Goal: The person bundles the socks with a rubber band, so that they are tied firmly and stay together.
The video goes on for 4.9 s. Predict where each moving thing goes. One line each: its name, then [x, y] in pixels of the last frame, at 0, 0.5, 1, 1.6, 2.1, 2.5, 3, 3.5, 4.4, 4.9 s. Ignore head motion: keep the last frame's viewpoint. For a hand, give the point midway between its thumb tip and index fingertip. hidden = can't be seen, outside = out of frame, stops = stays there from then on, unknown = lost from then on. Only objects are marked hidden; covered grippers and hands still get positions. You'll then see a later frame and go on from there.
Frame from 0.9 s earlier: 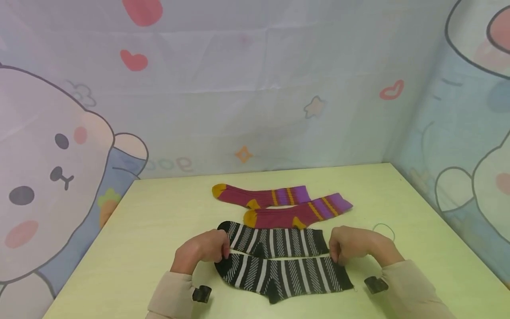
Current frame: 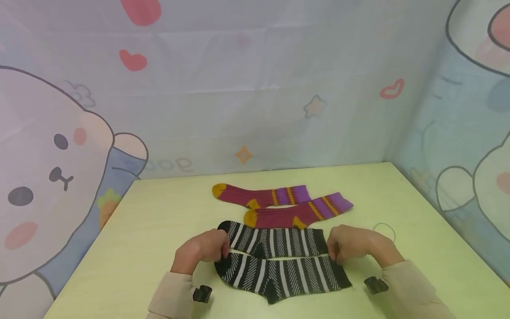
black and white striped sock: [273, 242] [273, 242] [273, 242] [272, 242] [272, 240] [274, 238] [279, 244] [283, 264] [281, 277] [281, 277]
left hand: [221, 251] [224, 227] [228, 226] [229, 230] [230, 226] [230, 222] [232, 230] [232, 246] [227, 260] [226, 262]
right hand: [330, 254] [313, 230] [307, 233] [306, 232] [306, 230] [310, 226] [321, 234] [331, 248] [329, 261] [329, 263]

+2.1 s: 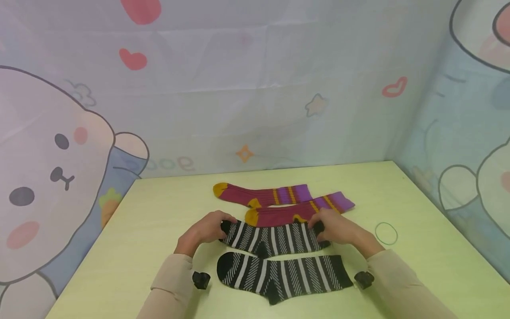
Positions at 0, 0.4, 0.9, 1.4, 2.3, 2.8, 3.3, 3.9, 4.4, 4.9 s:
black and white striped sock: [273, 239] [275, 237] [281, 244] [285, 264] [283, 277] [283, 277] [282, 277] [283, 277] [283, 277] [283, 270]
left hand: [231, 225] [232, 221] [234, 230] [234, 246] [229, 259] [228, 262] [228, 261] [227, 260] [227, 257] [229, 249]
right hand: [307, 229] [311, 225] [323, 233] [332, 247] [331, 260] [331, 263] [326, 256] [328, 255] [330, 252] [327, 241]

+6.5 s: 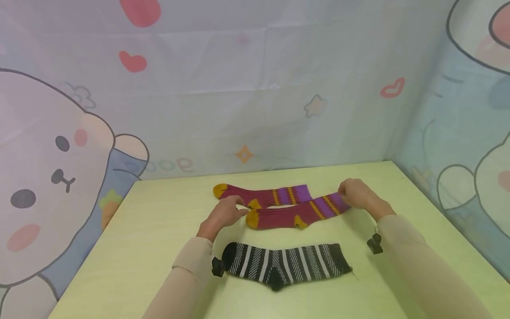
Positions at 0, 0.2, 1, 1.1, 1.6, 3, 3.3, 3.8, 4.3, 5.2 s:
maroon sock with purple cuff and yellow toe: [297, 214] [297, 214] [298, 214] [298, 215] [298, 215] [289, 224] [284, 242] [278, 258] [279, 264] [280, 264]
left hand: [245, 205] [246, 206] [254, 212] [253, 211] [252, 208] [239, 209] [229, 222] [221, 236] [222, 242] [223, 245]
right hand: [334, 193] [336, 190] [337, 194] [337, 194] [336, 195] [331, 206] [331, 221] [326, 240] [328, 247] [328, 250]

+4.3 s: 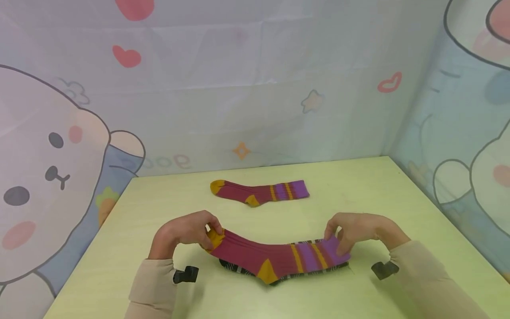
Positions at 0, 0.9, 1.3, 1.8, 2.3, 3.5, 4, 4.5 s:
left hand: [219, 238] [220, 241] [220, 244] [220, 247] [221, 250] [218, 239] [226, 206] [228, 189]
right hand: [325, 241] [325, 245] [328, 246] [328, 245] [327, 246] [322, 228] [312, 201] [306, 186]

